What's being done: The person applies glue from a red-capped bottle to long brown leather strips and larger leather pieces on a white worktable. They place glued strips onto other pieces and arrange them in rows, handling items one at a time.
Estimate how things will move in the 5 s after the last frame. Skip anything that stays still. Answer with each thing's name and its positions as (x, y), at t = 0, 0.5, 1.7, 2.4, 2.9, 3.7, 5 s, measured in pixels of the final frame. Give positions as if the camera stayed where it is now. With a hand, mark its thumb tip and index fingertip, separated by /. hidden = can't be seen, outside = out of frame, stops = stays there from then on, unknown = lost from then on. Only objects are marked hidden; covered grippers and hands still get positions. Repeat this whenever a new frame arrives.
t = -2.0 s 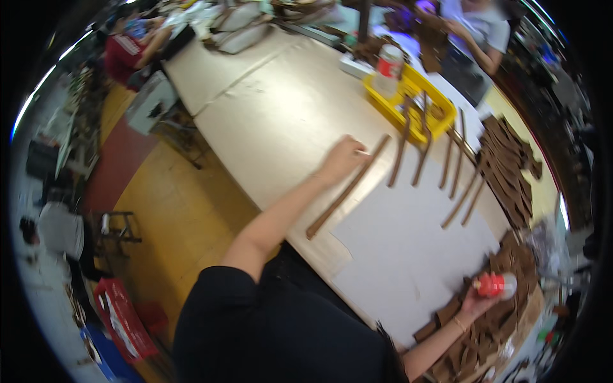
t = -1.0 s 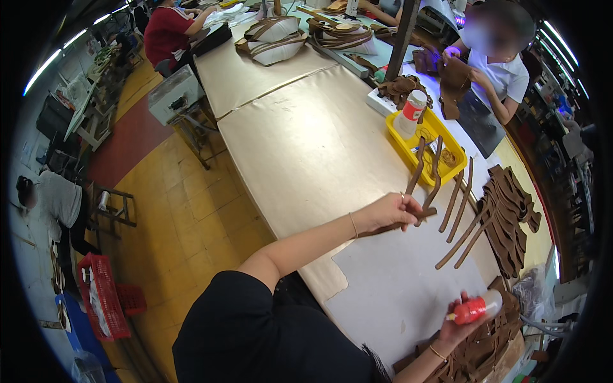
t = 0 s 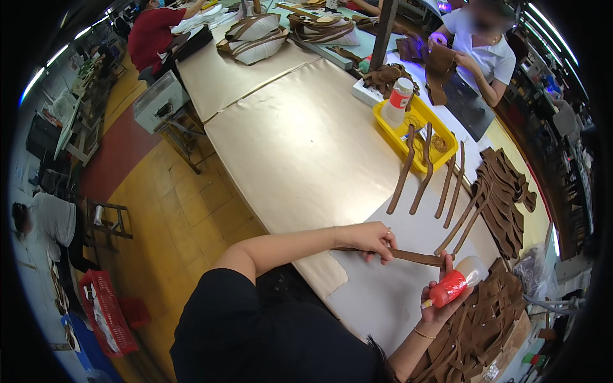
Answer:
red-capped glue bottle: (456, 282) (461, 301) (473, 324) (462, 326) (462, 274) (527, 304) (447, 236)
long brown leather strip: (398, 255) (398, 244) (432, 324) (397, 269) (407, 276) (488, 258) (386, 265)
long brown leather strip: (398, 255) (398, 245) (436, 326) (400, 273) (412, 281) (492, 278) (395, 273)
left hand: (391, 257)/(391, 255) (360, 220)/(360, 218) (449, 324)/(459, 302) (437, 226)/(434, 222) (453, 253)/(446, 248) (476, 274)/(477, 266) (375, 297)/(375, 304)
right hand: (475, 287)/(450, 257) (478, 309)/(458, 275) (485, 337)/(477, 298) (475, 337)/(464, 307) (478, 279)/(450, 255) (547, 326)/(528, 281) (461, 231)/(443, 225)

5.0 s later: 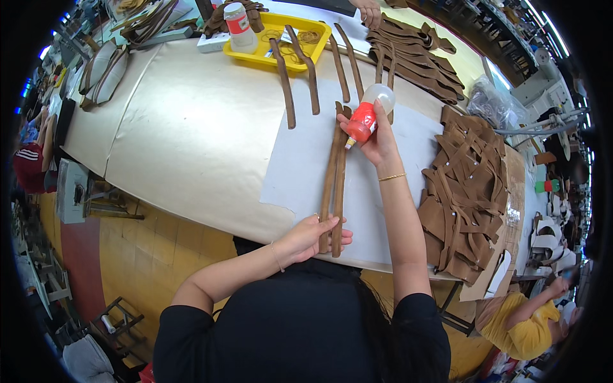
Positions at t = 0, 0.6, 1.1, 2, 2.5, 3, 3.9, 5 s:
red-capped glue bottle: (370, 113) (376, 109) (373, 113) (388, 106) (379, 83) (374, 77) (433, 101) (439, 103)
left hand: (336, 215)/(344, 222) (333, 226)/(345, 235) (314, 185)/(315, 176) (333, 168)/(337, 140) (329, 138)/(332, 120) (329, 139)/(331, 122) stops
right hand: (379, 100)/(360, 106) (384, 99)/(366, 104) (384, 103)/(362, 106) (404, 101)/(377, 98) (365, 84)/(369, 86) (357, 78)/(362, 77) (454, 103)/(428, 92) (459, 107)/(428, 94)

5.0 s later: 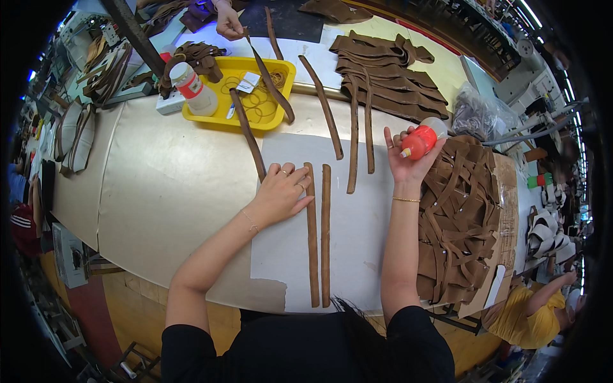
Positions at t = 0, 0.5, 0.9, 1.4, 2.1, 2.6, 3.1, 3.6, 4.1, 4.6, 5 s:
red-capped glue bottle: (423, 139) (421, 141) (420, 142) (419, 142) (414, 142) (407, 134) (407, 134) (411, 135) (422, 143) (393, 141) (326, 127)
right hand: (446, 141)/(411, 130) (445, 142)/(409, 131) (444, 143)/(409, 132) (442, 143)/(413, 130) (437, 143)/(403, 134) (430, 133)/(395, 125) (431, 135)/(394, 126) (434, 137)/(397, 127) (446, 144)/(409, 133) (406, 142)/(383, 133) (306, 144)/(315, 132)

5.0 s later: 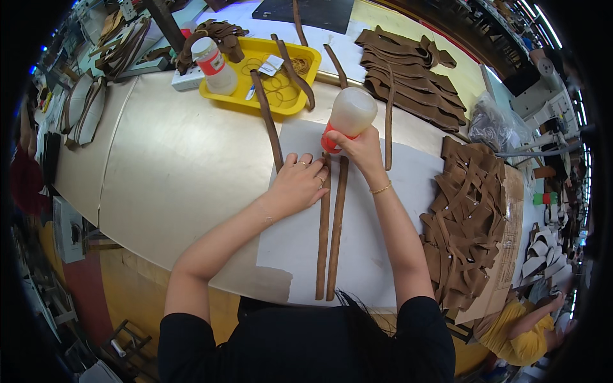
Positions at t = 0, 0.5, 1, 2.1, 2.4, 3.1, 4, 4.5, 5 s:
red-capped glue bottle: (349, 119) (333, 120) (360, 122) (360, 125) (357, 131) (352, 165) (364, 194) (352, 202) (347, 222)
left hand: (322, 190)/(324, 171) (324, 191)/(324, 172) (322, 191)/(325, 170) (320, 192)/(322, 171) (321, 190)/(323, 170) (319, 188)/(321, 171) (309, 249)/(315, 236) (308, 265)/(317, 251) (309, 265)/(315, 251)
right hand: (327, 133)/(337, 123) (313, 141)/(325, 128) (339, 130)/(348, 124) (343, 129)/(352, 126) (338, 137)/(346, 134) (333, 176)/(342, 169) (352, 201)/(355, 191) (335, 214)/(342, 204) (328, 237)/(336, 223)

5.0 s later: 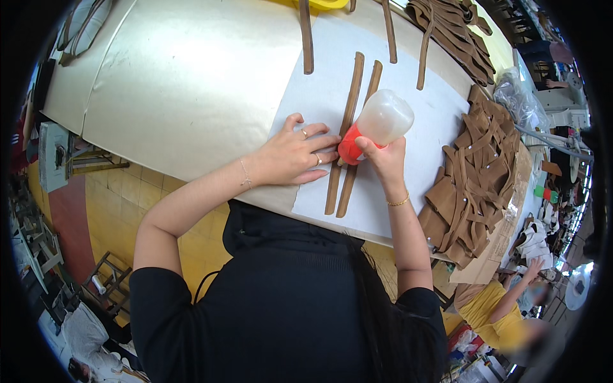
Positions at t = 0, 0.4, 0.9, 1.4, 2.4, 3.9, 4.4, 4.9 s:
red-capped glue bottle: (375, 126) (398, 132) (384, 128) (371, 151) (372, 176) (428, 46) (404, 34) (421, 44)
left hand: (321, 173)/(331, 156) (331, 198)/(336, 157) (327, 205)/(337, 153) (323, 203)/(335, 153) (322, 195)/(335, 157) (362, 94)/(370, 80) (361, 98)/(369, 83) (362, 100)/(369, 82)
right hand: (354, 137)/(360, 128) (395, 137)/(381, 129) (364, 137)/(369, 129) (354, 161)/(359, 146) (349, 193)/(361, 168) (413, 41)/(412, 44) (380, 39)/(390, 36) (403, 42)/(407, 43)

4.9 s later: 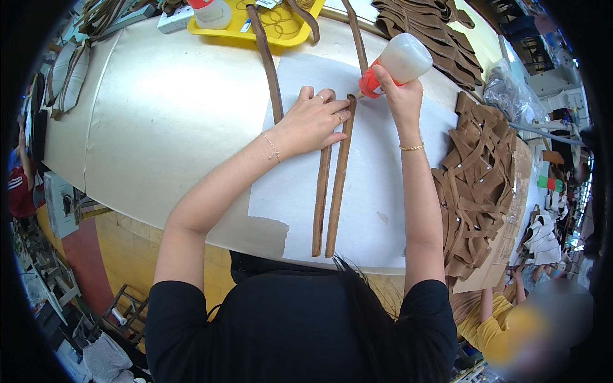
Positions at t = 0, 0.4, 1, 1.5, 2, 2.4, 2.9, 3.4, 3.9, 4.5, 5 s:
red-capped glue bottle: (395, 65) (388, 69) (397, 79) (385, 91) (373, 136) (400, 128) (380, 137) (370, 173) (390, 160) (372, 175) (386, 178)
left hand: (340, 136)/(345, 115) (340, 140)/(345, 115) (341, 142)/(344, 110) (338, 143)/(343, 111) (336, 141)/(343, 106) (323, 180)/(337, 169) (317, 194)/(333, 183) (317, 199)/(330, 183) (308, 253)/(325, 236) (314, 270)/(322, 252) (310, 230)/(324, 217)
right hand: (373, 68)/(380, 65) (367, 71)/(376, 70) (382, 76)/(382, 79) (365, 93)/(372, 92) (360, 142)/(361, 135) (393, 131)/(387, 126) (357, 146)/(362, 139) (349, 188)/(353, 174) (381, 165)/(377, 156) (351, 188)/(355, 176) (374, 186)/(371, 177)

